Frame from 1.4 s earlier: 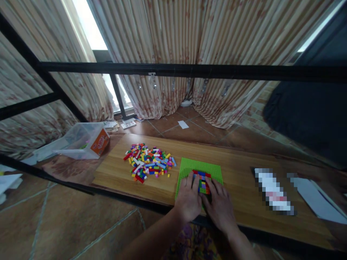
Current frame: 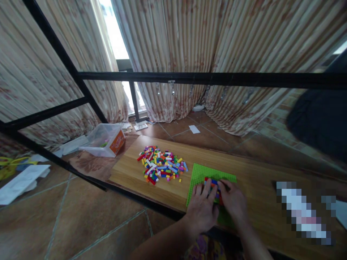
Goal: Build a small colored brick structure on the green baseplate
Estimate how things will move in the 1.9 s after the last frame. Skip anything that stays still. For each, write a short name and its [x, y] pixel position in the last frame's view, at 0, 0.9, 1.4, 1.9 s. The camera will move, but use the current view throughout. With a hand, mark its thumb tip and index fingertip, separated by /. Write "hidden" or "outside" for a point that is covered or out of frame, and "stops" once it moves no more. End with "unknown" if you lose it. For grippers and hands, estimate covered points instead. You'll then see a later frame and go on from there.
left hand: [220, 209]/[217, 187] [211, 201]/[211, 184] [213, 203]/[219, 187] [214, 201]/[219, 187]
right hand: [220, 182]/[220, 181] [227, 185]/[223, 182] stops

